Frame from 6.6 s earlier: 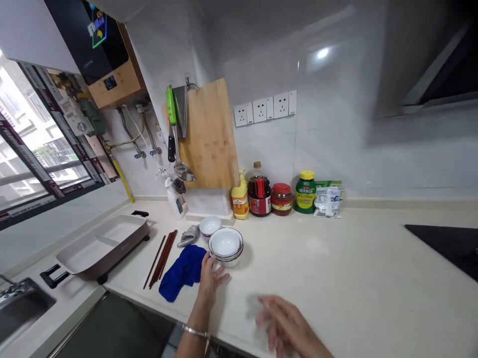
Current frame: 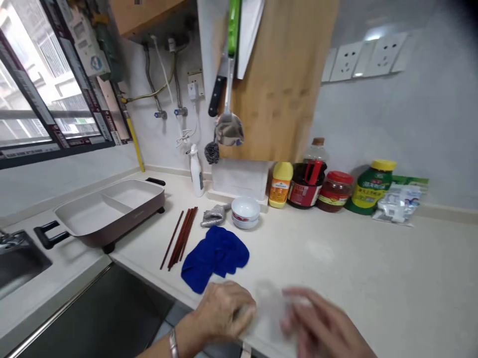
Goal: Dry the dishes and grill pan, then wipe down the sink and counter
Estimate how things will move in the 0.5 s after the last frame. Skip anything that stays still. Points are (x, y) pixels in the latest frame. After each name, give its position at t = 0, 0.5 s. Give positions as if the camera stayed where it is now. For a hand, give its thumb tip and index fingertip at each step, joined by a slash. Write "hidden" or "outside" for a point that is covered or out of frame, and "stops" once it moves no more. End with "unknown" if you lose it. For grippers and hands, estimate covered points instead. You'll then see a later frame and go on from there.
left hand: (252, 317)/(258, 315) (230, 290)/(234, 283)

